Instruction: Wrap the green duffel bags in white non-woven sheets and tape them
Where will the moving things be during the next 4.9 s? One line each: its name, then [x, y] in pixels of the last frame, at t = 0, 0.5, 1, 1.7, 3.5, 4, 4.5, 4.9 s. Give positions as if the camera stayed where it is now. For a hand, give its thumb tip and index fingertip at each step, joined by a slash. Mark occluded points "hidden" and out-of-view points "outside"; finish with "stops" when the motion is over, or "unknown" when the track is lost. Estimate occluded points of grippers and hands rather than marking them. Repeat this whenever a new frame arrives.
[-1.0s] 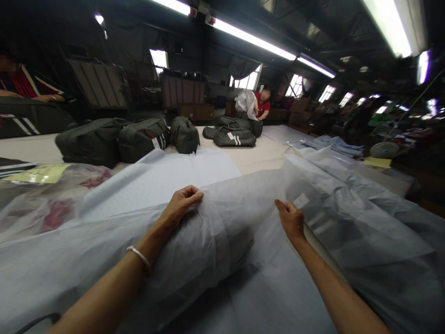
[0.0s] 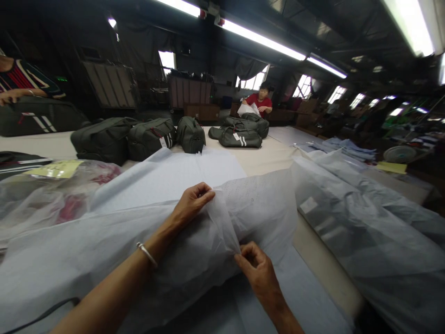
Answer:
white non-woven wrapping sheet: [181, 255] [183, 250] [187, 245] [193, 249] [216, 226] [215, 226] [162, 243] [157, 236]
strip of clear tape: hidden hidden hidden hidden hidden [289, 220] [254, 210] [212, 199]
left hand: [216, 193]/[211, 198] [210, 191]/[207, 195] [208, 188]/[206, 190] [222, 212]/[215, 200] [198, 208]/[194, 199] [196, 210]/[196, 200] [210, 213]/[207, 197] [215, 216]/[206, 191]
right hand: [236, 254]/[242, 261] [246, 237]/[247, 234] [208, 216]/[208, 197] [256, 192]/[255, 197] [283, 205]/[282, 209] [289, 215]/[291, 222] [271, 180]/[277, 185] [216, 203]/[216, 198]

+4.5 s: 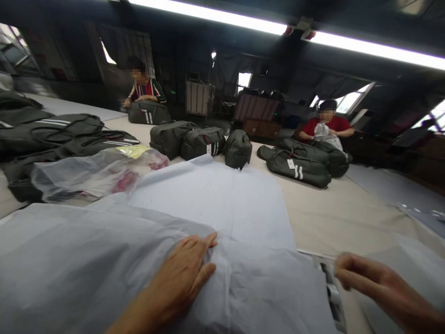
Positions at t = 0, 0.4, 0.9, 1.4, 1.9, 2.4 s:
white non-woven wrapping sheet: [139, 274] [141, 259] [154, 251] [118, 274] [124, 275] [95, 269]
strip of clear tape: [282, 298] [220, 245] [221, 248] hidden hidden hidden
left hand: [211, 264]/[217, 237] [215, 274]/[217, 231] [212, 274]/[217, 229] [218, 268]/[219, 236] [131, 240]/[133, 221] [102, 215]/[99, 218]
right hand: [336, 273]/[346, 289] [222, 256]/[227, 247] [228, 241]/[222, 225] [223, 234]/[221, 215] [212, 257]/[214, 233] [203, 255]/[198, 221]

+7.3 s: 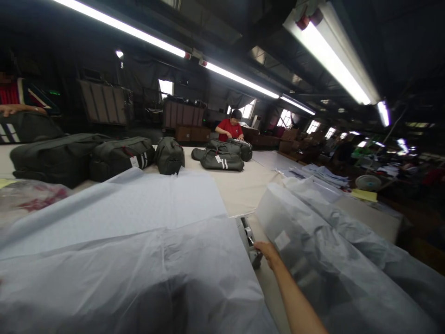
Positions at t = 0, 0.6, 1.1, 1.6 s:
white non-woven wrapping sheet: hidden hidden [35, 328] outside
strip of clear tape: hidden hidden [34, 277] [18, 280]

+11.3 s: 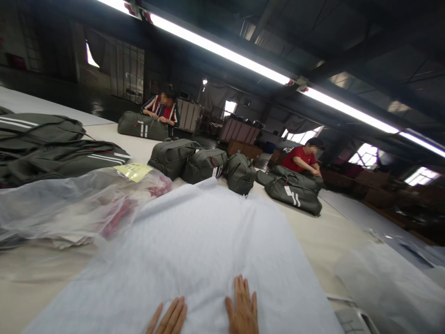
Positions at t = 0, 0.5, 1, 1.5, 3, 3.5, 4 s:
utility knife: hidden hidden hidden hidden outside [360, 311] [230, 203]
right hand: [228, 298]/[235, 282] [224, 285]/[234, 272] [222, 286]/[231, 272] [219, 286]/[230, 271] outside [344, 303]/[349, 320] [231, 204]/[232, 207]

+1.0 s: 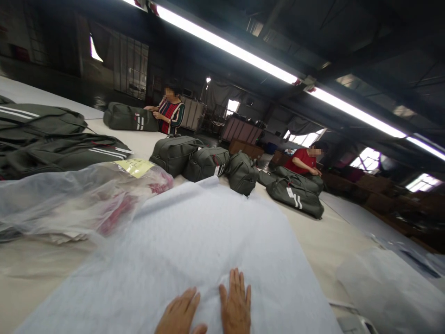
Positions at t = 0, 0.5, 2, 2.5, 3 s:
utility knife: hidden hidden outside [366, 321] [231, 203]
left hand: [206, 316]/[210, 290] [235, 266]/[235, 250] [232, 265]/[234, 250] [233, 268]/[235, 251] [237, 269]/[236, 251]
right hand: [221, 288]/[231, 273] [219, 288]/[230, 272] outside [349, 312]/[354, 329] [232, 204]/[233, 207]

